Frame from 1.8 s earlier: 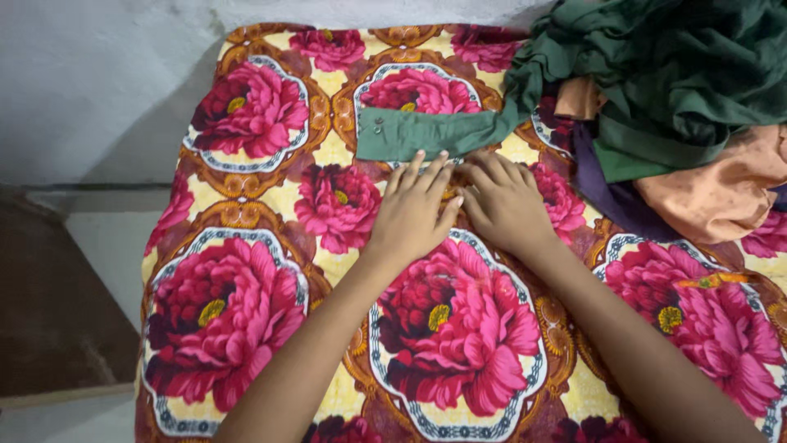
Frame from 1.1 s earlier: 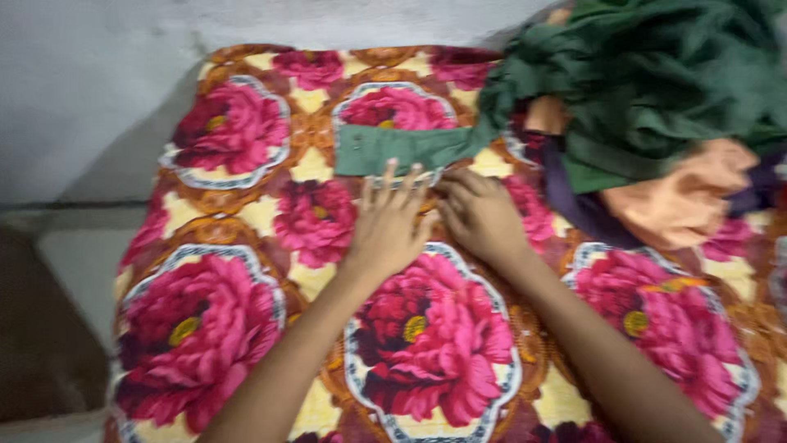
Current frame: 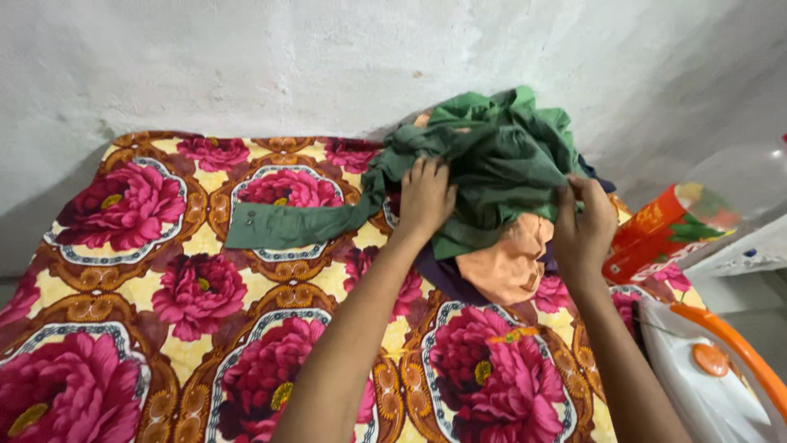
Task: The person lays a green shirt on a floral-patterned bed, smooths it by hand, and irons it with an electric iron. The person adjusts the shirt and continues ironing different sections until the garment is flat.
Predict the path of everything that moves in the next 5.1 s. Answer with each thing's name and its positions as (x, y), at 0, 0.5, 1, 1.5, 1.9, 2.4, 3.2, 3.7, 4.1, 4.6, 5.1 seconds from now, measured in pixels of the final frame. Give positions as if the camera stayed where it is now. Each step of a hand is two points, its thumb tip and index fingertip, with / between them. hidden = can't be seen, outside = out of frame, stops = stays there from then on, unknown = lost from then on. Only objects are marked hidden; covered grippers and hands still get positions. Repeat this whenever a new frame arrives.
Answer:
dark green long-sleeved shirt: (489, 172) (456, 243) (295, 338) (277, 305) (274, 296) (296, 303) (302, 302) (380, 274) (372, 282) (345, 256) (347, 255)
left hand: (454, 188)/(445, 162) (379, 136)/(381, 132) (229, 207)/(215, 197) (204, 244)/(181, 238) (136, 215)/(137, 224) (174, 232)/(131, 205) (147, 228)/(120, 192) (222, 261)/(186, 208) (231, 276)/(201, 209) (210, 237)/(202, 230) (195, 248)/(198, 212)
right hand: (563, 187)/(567, 183) (568, 233)/(558, 230) (385, 398)/(386, 392) (251, 323)/(254, 288) (304, 292)/(308, 289) (286, 317)/(284, 309) (330, 345)/(313, 330) (465, 224)/(457, 220) (443, 241)/(438, 236) (342, 243)/(323, 228) (420, 207)/(409, 202)

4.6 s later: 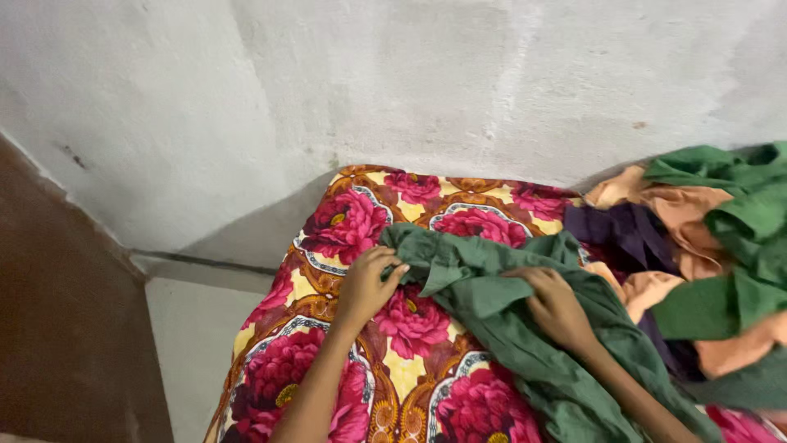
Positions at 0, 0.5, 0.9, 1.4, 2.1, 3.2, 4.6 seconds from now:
dark green long-sleeved shirt: (535, 314) (527, 310) (576, 354) (544, 365) (499, 331) (477, 336) (486, 312)
left hand: (406, 267)/(397, 259) (388, 274)/(399, 243) (448, 322)/(462, 305) (369, 261)/(378, 257) (402, 232)/(404, 229) (305, 200)/(300, 194) (396, 200)/(404, 201)
right hand: (523, 296)/(505, 277) (605, 270)/(592, 262) (633, 331)/(630, 312) (629, 276)/(615, 277) (601, 269)/(594, 271) (612, 276)/(603, 270) (596, 225)/(588, 231)

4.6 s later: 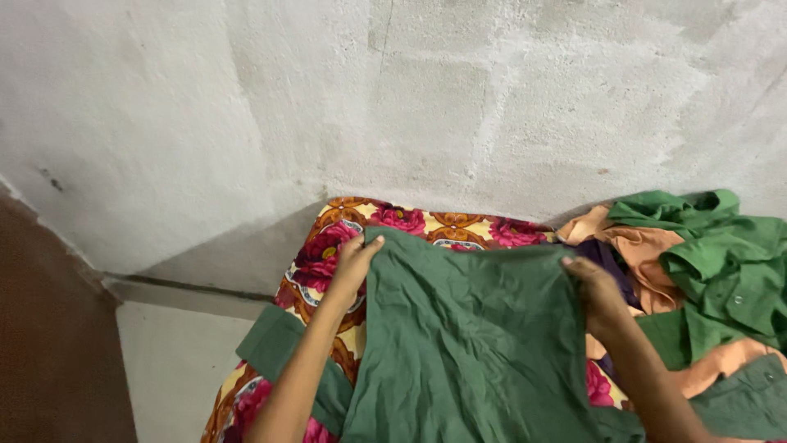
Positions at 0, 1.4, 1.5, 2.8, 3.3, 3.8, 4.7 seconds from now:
dark green long-sleeved shirt: (467, 351) (468, 310) (464, 312) (461, 377) (461, 377) (467, 393) (468, 380)
left hand: (379, 241)/(387, 242) (370, 234)/(367, 228) (370, 235)/(366, 226) (411, 359)/(409, 318) (354, 391)/(345, 348) (272, 434)/(264, 428) outside
right hand: (565, 262)/(559, 267) (553, 257)/(558, 248) (553, 258)/(558, 248) (499, 358)/(496, 322) (577, 419)/(564, 379) outside outside

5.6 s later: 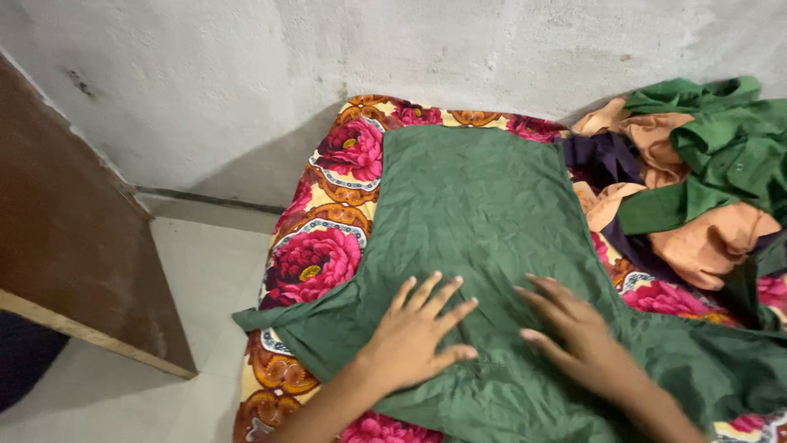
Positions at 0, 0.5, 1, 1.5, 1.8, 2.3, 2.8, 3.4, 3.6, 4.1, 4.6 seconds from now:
left hand: (469, 350)/(468, 297) (437, 299)/(430, 243) (413, 234)/(406, 197) (438, 186)/(432, 161) (460, 163)/(453, 142) (449, 144)/(443, 117) (425, 145)/(415, 125) (462, 208)/(458, 177) (431, 236)/(431, 204) (468, 300)/(473, 259) (477, 375)/(479, 316)
right hand: (528, 337)/(525, 291) (532, 305)/(531, 260) (543, 245)/(549, 216) (523, 198)/(527, 175) (494, 166)/(496, 146) (495, 152)/(500, 132) (502, 149)/(508, 129) (500, 207)/(503, 183) (504, 263)/(503, 228) (541, 302)/(537, 264) (533, 381)/(520, 329)

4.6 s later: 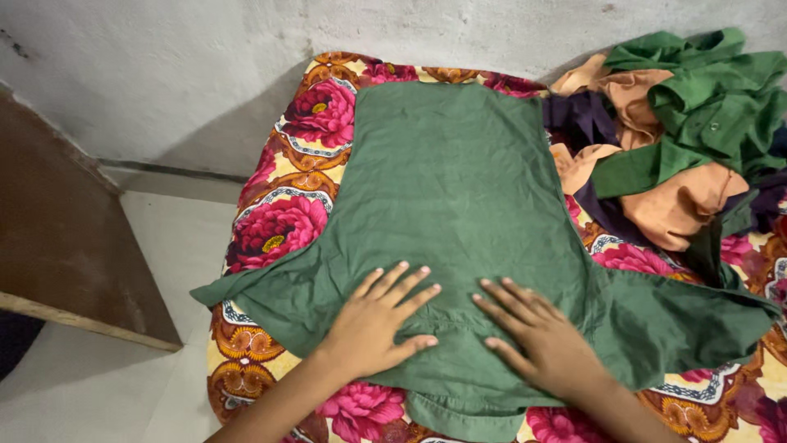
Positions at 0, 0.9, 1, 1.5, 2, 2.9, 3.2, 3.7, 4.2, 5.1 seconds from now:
left hand: (434, 343)/(437, 284) (532, 382)/(545, 322) (529, 387)/(543, 328) (534, 362)/(535, 298) (472, 217)/(470, 179) (426, 143)/(415, 114) (422, 145)/(412, 117) (464, 131)/(461, 103) (440, 112)/(436, 89) (413, 141)/(410, 117)
right hand: (490, 345)/(477, 295) (573, 361)/(568, 314) (586, 369)/(578, 323) (542, 280)/(533, 239) (483, 202)/(486, 167) (457, 136)/(463, 113) (453, 138)/(458, 115) (460, 138)/(462, 113) (455, 134)/(458, 113) (484, 124)/(494, 103)

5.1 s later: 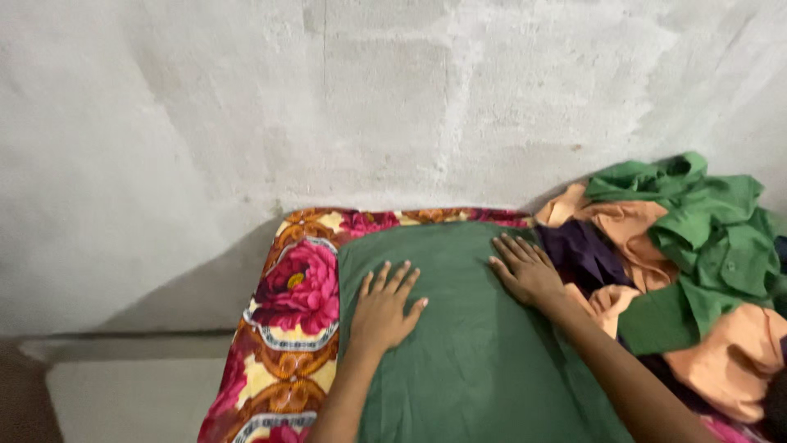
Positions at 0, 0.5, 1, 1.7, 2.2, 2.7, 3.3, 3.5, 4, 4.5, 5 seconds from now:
left hand: (423, 301)/(414, 270) (425, 295)/(417, 264) (432, 308)/(429, 282) outside/(470, 419) outside outside outside outside outside outside outside/(650, 431)
right hand: (493, 264)/(498, 237) (486, 285)/(484, 254) (505, 360)/(502, 320) outside/(538, 407) outside outside outside outside outside outside outside

